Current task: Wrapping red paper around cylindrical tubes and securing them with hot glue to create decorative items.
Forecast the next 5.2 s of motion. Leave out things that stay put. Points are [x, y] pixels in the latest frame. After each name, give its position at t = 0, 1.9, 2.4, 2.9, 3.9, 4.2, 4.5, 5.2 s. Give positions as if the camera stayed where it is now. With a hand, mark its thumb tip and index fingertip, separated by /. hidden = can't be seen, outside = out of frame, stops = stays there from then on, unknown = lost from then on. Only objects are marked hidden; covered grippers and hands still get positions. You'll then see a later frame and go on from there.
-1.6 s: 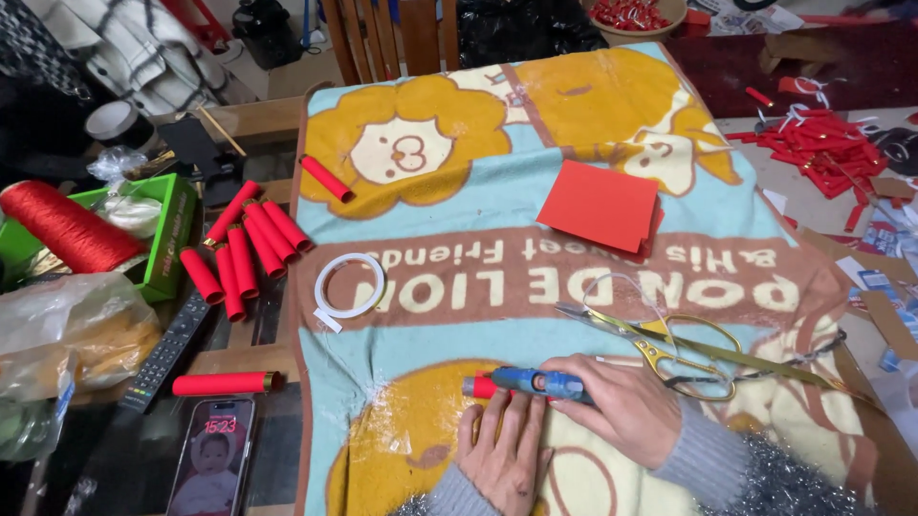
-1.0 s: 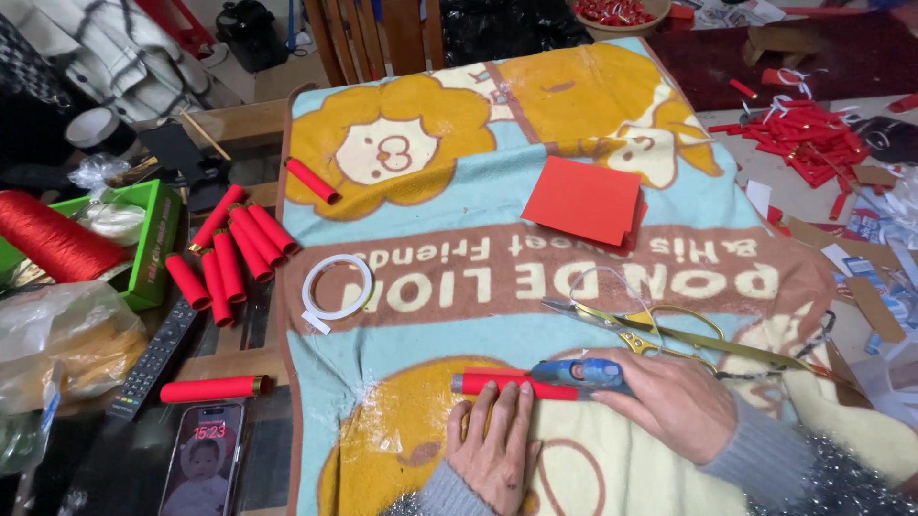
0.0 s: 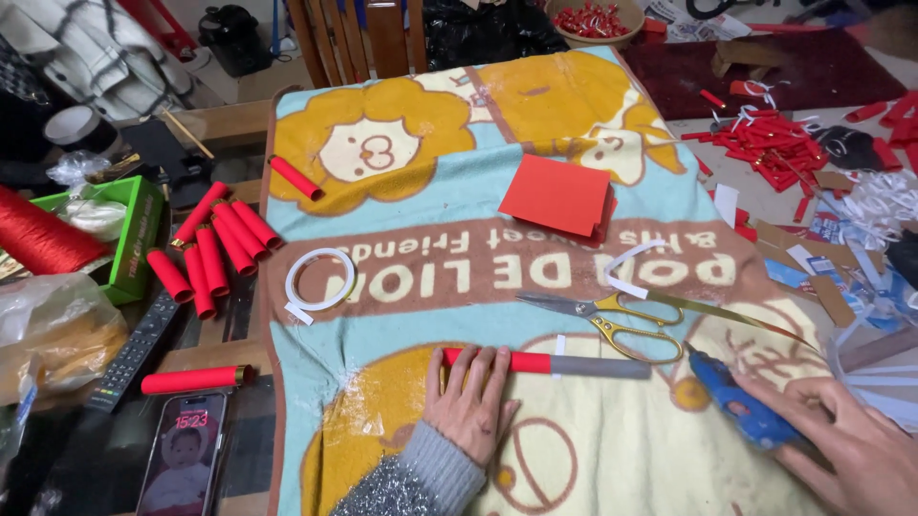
blue hot glue gun: [749, 411] hidden [769, 445] stops
red paper tube: [498, 360] [407, 181] [514, 251] [536, 269] [545, 297] [544, 295] [501, 277] [467, 314]
gray cylindrical rod: [552, 364] [431, 225] [506, 302] [518, 322] [528, 338] [532, 339] [514, 313] [497, 349]
left hand: [521, 401]/[503, 348] [532, 429]/[550, 419] [491, 288]/[511, 279] [510, 303]/[530, 300] [522, 323]/[558, 323] [524, 320]/[556, 320] [507, 307]/[516, 291] [445, 291]/[440, 276]
right hand: [771, 442]/[742, 372] [419, 195]/[420, 190] [506, 296]/[507, 256] [534, 278]/[524, 260] [563, 264]/[536, 257] [557, 260]/[530, 252] [508, 292]/[503, 260] [470, 328]/[461, 284]

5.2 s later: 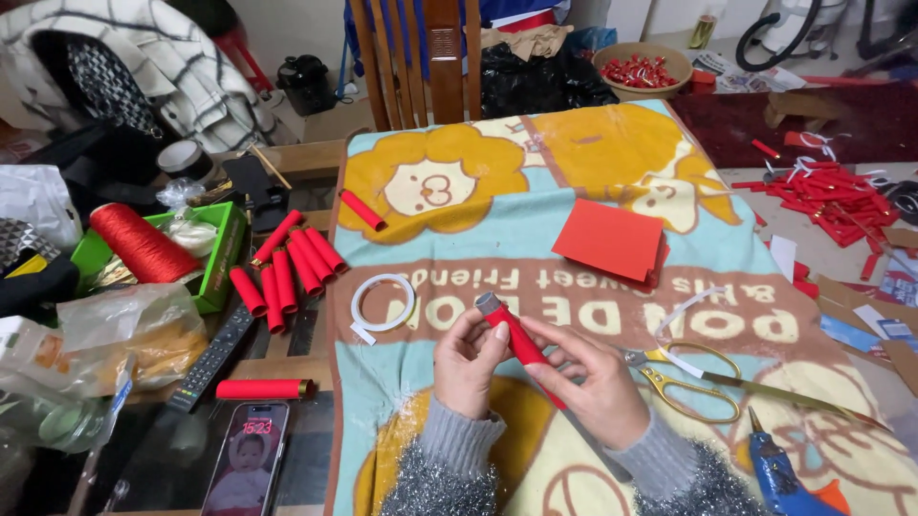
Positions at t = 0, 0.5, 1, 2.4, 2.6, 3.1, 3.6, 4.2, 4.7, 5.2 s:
red paper tube: [526, 353] [524, 360] [525, 365] [538, 384] [545, 390] [542, 387] [529, 374] [518, 367] [548, 376] [554, 359]
gray cylindrical rod: [555, 390] [558, 408] [558, 417] [541, 429] [538, 432] [539, 432] [532, 426] [526, 423] [552, 425] [564, 403]
gold foil strip with white backing: [782, 393] [782, 393] [782, 393] [782, 393] [782, 393] [782, 393] [782, 393] [703, 372] [710, 349] [777, 405]
left hand: [506, 329]/[501, 315] [503, 330]/[502, 315] [502, 332]/[503, 315] [528, 335]/[546, 327] [534, 338]/[561, 341] [532, 339]/[555, 349] [517, 325]/[544, 327] [501, 319]/[530, 320] [541, 330]/[569, 329] [546, 312]/[573, 303]
right hand: [530, 367]/[524, 324] [525, 374]/[515, 328] [522, 378]/[512, 330] [557, 335]/[559, 343] [566, 327]/[575, 338] [552, 344]/[568, 357] [538, 370]/[556, 375] [706, 352]/[701, 342] [689, 355]/[679, 343] [623, 338]/[617, 328]

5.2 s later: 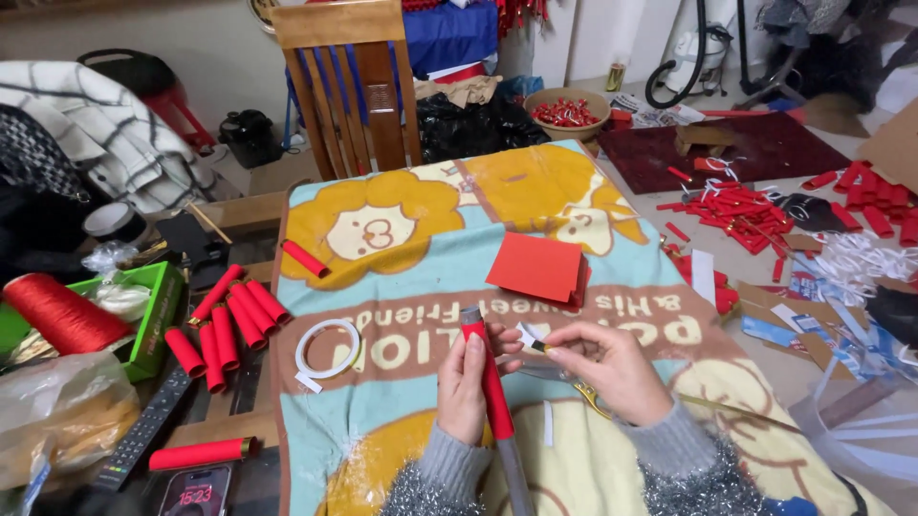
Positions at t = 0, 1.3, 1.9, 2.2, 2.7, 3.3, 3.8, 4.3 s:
red paper tube: [489, 381] [483, 382] [487, 383] [486, 381] [492, 389] [506, 370] [490, 408] [514, 417]
gray cylindrical rod: [501, 421] [495, 417] [498, 417] [498, 416] [486, 424] [501, 392] [486, 439] [515, 459]
gold foil strip with white backing: [688, 400] [669, 388] [669, 390] [670, 393] [577, 349] [689, 382] [551, 373] [555, 358]
left hand: [476, 338]/[503, 327] [467, 342]/[493, 327] [475, 345]/[495, 329] [474, 342]/[493, 324] [486, 347]/[500, 323] [521, 365]/[515, 338] [493, 356]/[505, 337] [504, 358]/[517, 352]
right hand: [548, 354]/[543, 346] [531, 344]/[525, 334] [532, 344]/[538, 350] [533, 341]/[535, 343] [528, 352]/[531, 351] [539, 361]/[549, 367] [564, 377]/[590, 380] [565, 347]/[586, 357]

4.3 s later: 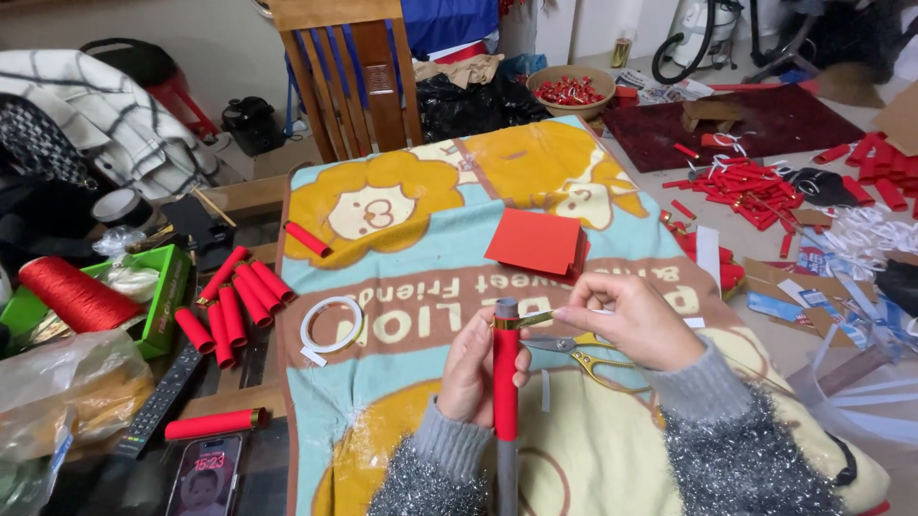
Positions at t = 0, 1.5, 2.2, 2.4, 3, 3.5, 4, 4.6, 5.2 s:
red paper tube: [505, 380] [493, 376] [508, 385] [512, 382] [527, 384] [529, 388] [534, 389] stops
gray cylindrical rod: [506, 419] [499, 416] [512, 424] [521, 422] [540, 433] [542, 438] [545, 432] [542, 421] [545, 429]
gold foil strip with white backing: [539, 318] [568, 317] [562, 313] [549, 309] [566, 315] [579, 318] [596, 322] [612, 329] [608, 328]
gold-handled scissors: [579, 351] [579, 351] [579, 351] [579, 351] [579, 351] [583, 345] [643, 419] [557, 392] [578, 413]
left hand: [495, 324]/[508, 318] [475, 315]/[499, 315] [496, 322]/[523, 312] [497, 317]/[520, 304] [509, 324]/[524, 333] [513, 327]/[527, 326] stops
right hand: [555, 312]/[575, 322] [622, 316]/[634, 318] [601, 299]/[614, 308] [577, 292]/[587, 298] [605, 303]/[610, 299] [619, 370]/[612, 352] [651, 493]/[638, 427] [539, 423]/[541, 390] [576, 465]/[586, 414]

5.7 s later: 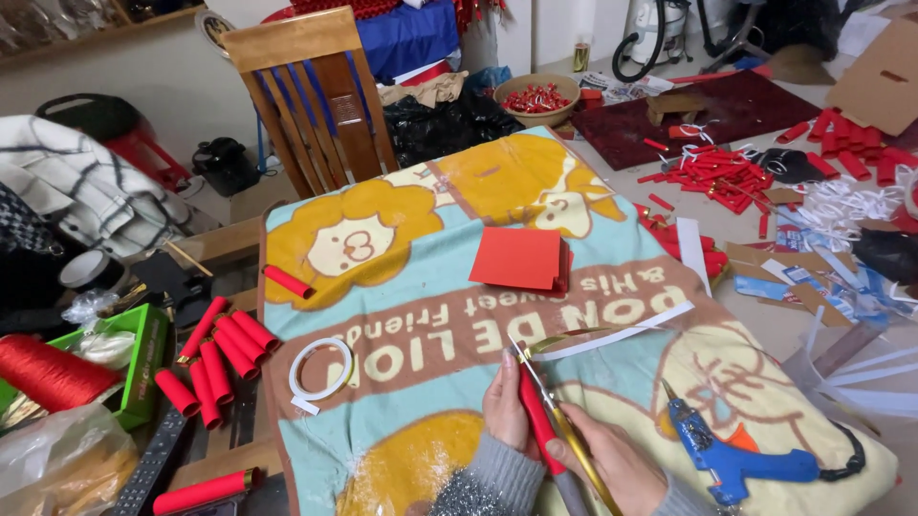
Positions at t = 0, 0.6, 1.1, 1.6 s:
red paper tube: [538, 416] [518, 417] [472, 384] [259, 347]
gray cylindrical rod: [551, 453] [540, 463] [526, 434] [600, 409]
gold-handled scissors: [559, 419] [600, 397] stops
left hand: [508, 355]/[535, 367] [482, 352]/[494, 337] [464, 339]/[471, 337] [332, 293]/[302, 271]
right hand: [546, 439]/[546, 411] [582, 446]/[579, 400] [553, 475]/[542, 440] [628, 483]/[630, 447]

